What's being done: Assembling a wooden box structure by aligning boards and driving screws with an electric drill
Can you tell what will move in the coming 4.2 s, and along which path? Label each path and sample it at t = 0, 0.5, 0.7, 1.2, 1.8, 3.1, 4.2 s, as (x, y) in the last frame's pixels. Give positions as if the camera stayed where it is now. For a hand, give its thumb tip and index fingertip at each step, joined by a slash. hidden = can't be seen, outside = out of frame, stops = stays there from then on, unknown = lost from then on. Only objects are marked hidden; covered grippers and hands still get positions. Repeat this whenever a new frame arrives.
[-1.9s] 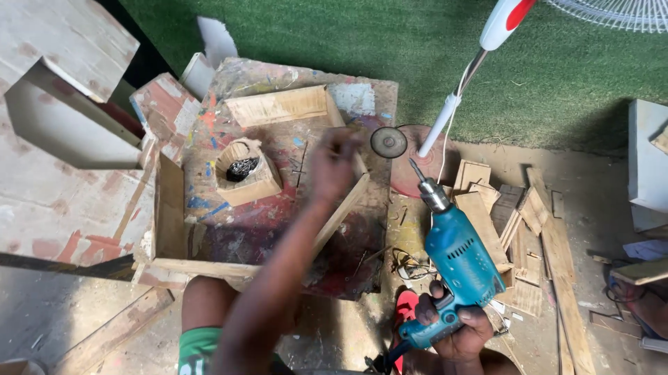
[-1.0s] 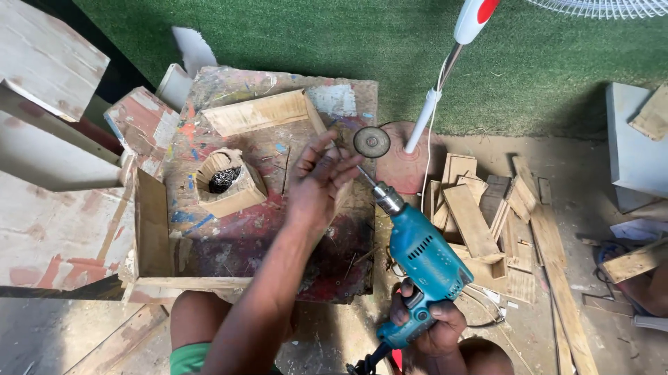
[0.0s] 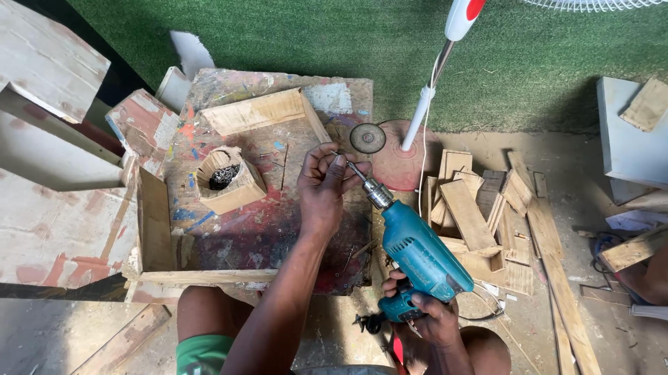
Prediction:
teal electric drill: (421, 255) (407, 269) (409, 283) (400, 290) (393, 285) (392, 279) (391, 276)
screwdriver bit: (356, 171) (355, 187) (369, 196) (375, 210) (363, 206) (362, 204) (356, 204)
black screw: (339, 155) (342, 174) (356, 180) (370, 198) (356, 191) (355, 191) (351, 194)
left hand: (341, 159)/(337, 150) (343, 176)/(337, 153) (344, 180)/(341, 155) (336, 184)/(336, 154) (346, 185)/(346, 154) (341, 132)/(309, 134) (333, 148)/(309, 133)
right hand: (416, 301)/(396, 275) (412, 308)/(395, 291) (412, 327)/(397, 305) (398, 325)/(386, 306) (386, 310)/(379, 294) (388, 306)/(381, 291) (390, 302)/(381, 289)

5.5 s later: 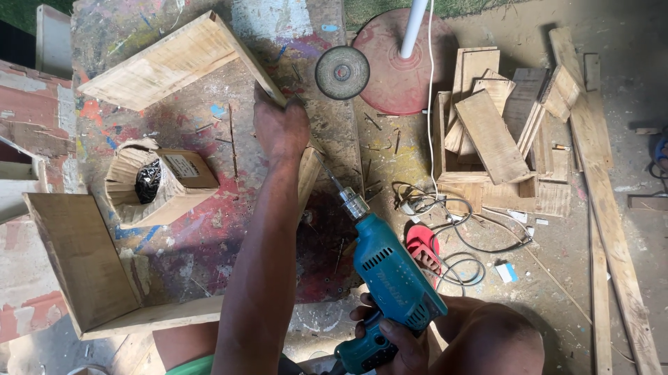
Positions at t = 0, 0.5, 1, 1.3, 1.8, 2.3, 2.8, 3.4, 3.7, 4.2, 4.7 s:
teal electric drill: (390, 278) (387, 280) (391, 281) (390, 280) (396, 278) (398, 276) (400, 276) (398, 274) (398, 272) (399, 269) (396, 259)
screwdriver bit: (335, 181) (335, 181) (337, 183) (336, 183) (338, 182) (339, 182) (339, 180) (337, 179) (338, 176) (337, 177) (332, 168)
left hand: (294, 104)/(275, 82) (293, 101)/(272, 80) (289, 99)/(272, 85) (287, 102)/(264, 85) (290, 100)/(262, 86) (290, 101)/(261, 84) (291, 102)/(263, 84) (290, 101)/(262, 82) (289, 101)/(265, 83) stops
right hand: (384, 320)/(378, 288) (378, 323)/(372, 294) (381, 325)/(372, 296) (381, 326)/(378, 290) (384, 321)/(377, 296) (386, 318)/(390, 287) (389, 317)/(387, 288) (385, 316)/(387, 285) (386, 314)/(386, 292) (390, 310)/(392, 279) (388, 305)/(393, 269)

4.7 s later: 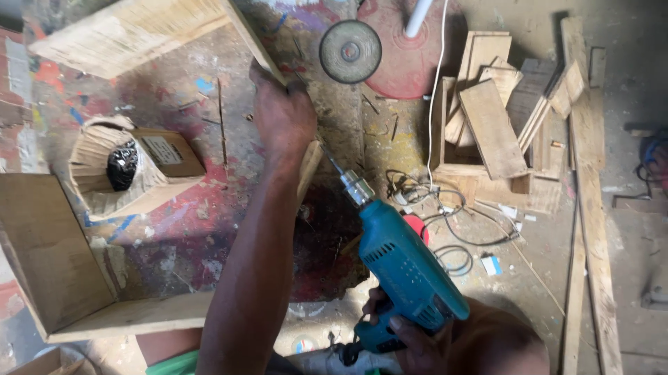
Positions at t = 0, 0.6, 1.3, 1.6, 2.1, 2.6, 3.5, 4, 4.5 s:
teal electric drill: (402, 271) (399, 272) (391, 283) (400, 282) (397, 273) (398, 270) (389, 277) (397, 277) (397, 272)
screwdriver bit: (337, 168) (338, 170) (326, 185) (339, 179) (338, 171) (338, 170) (330, 176) (340, 173) (341, 171)
right hand: (392, 321)/(397, 279) (391, 328)/(380, 281) (390, 344)/(375, 304) (397, 344)/(376, 306) (393, 338)/(377, 298) (395, 333)/(377, 297) (386, 339)/(372, 301) (392, 341)/(374, 306) (390, 336)/(376, 295)

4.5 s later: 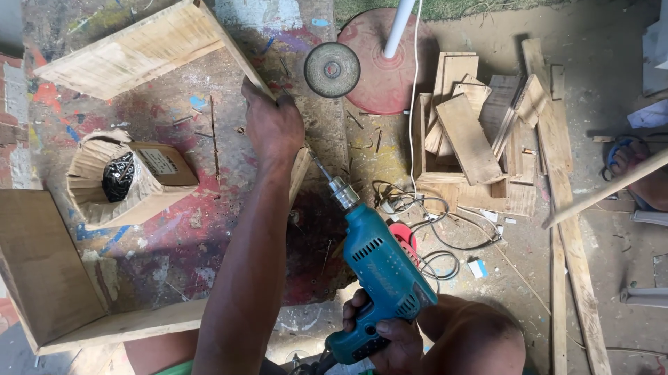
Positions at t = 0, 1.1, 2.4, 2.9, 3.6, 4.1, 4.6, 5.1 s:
teal electric drill: (382, 266) (386, 269) (416, 300) (439, 313) outside (417, 366) (417, 371) (418, 363)
screwdriver bit: (326, 173) (327, 177) (358, 189) (384, 186) (322, 215) (315, 217) (332, 218) (340, 217)
left hand: (282, 102)/(253, 78) (283, 101)/(251, 78) (316, 141)/(294, 121) (303, 159)/(313, 153) (380, 288)/(392, 268) (376, 301)/(368, 316) (381, 259)/(367, 290) (383, 275)/(387, 288)
right hand: (378, 325)/(363, 289) (382, 325)/(370, 291) (413, 361)/(398, 321) (435, 373)/(426, 326) outside outside/(400, 373) outside outside

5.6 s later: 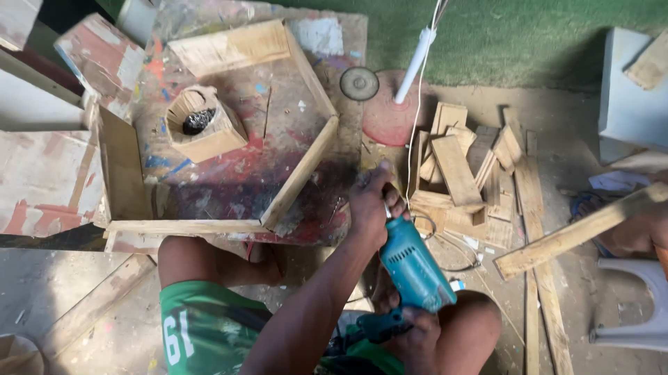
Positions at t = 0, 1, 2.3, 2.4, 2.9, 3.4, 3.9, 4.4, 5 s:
teal electric drill: (411, 269) (512, 211) (464, 210) (451, 219) (406, 294) (385, 294) (375, 300) (366, 311) (364, 313)
screwdriver bit: (317, 172) (253, 147) stops
thin drill bit: (335, 209) (335, 209) hidden hidden (313, 196) (289, 222) (280, 207) hidden hidden
left hand: (387, 172)/(388, 186) (363, 213)/(366, 214) (337, 221)/(329, 213) (342, 216)/(327, 208) (314, 201)/(321, 193) (294, 231)/(288, 205) (278, 225)/(303, 230) (265, 231)/(298, 257) (266, 228)/(298, 254)
right hand: (408, 318)/(391, 302) (507, 255)/(494, 207) (470, 256)/(452, 207) (460, 267)/(437, 230) (415, 348)/(390, 312) (394, 350)/(373, 300) (383, 360)/(363, 313) (370, 367)/(346, 335) (366, 368)/(343, 321)

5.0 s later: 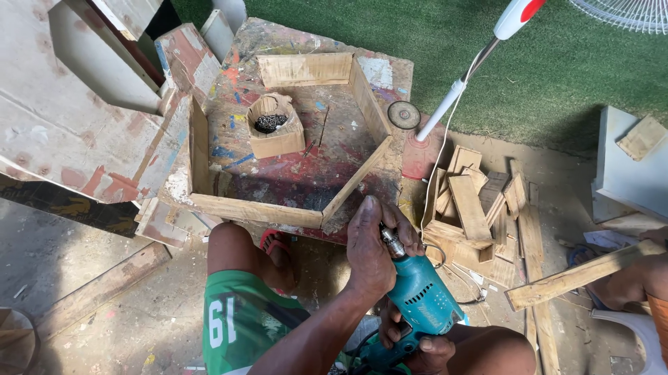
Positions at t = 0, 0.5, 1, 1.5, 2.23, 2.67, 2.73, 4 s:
teal electric drill: (420, 294) (419, 293) (420, 295) (425, 299) (419, 293) (416, 293) (415, 291) (414, 278)
left hand: (369, 199)/(391, 224) (367, 196)/(389, 220) (369, 196)/(390, 222) (383, 207)/(403, 228) (366, 198)/(387, 216) (359, 190)/(379, 208) (359, 188)/(378, 207) (359, 199)/(384, 191)
right hand: (423, 338)/(397, 301) (422, 341)/(396, 291) (420, 338)/(397, 312) (427, 337)/(400, 316) (415, 334)/(403, 319) (406, 332)/(398, 316) (405, 331)/(398, 315) (424, 321)/(394, 295)

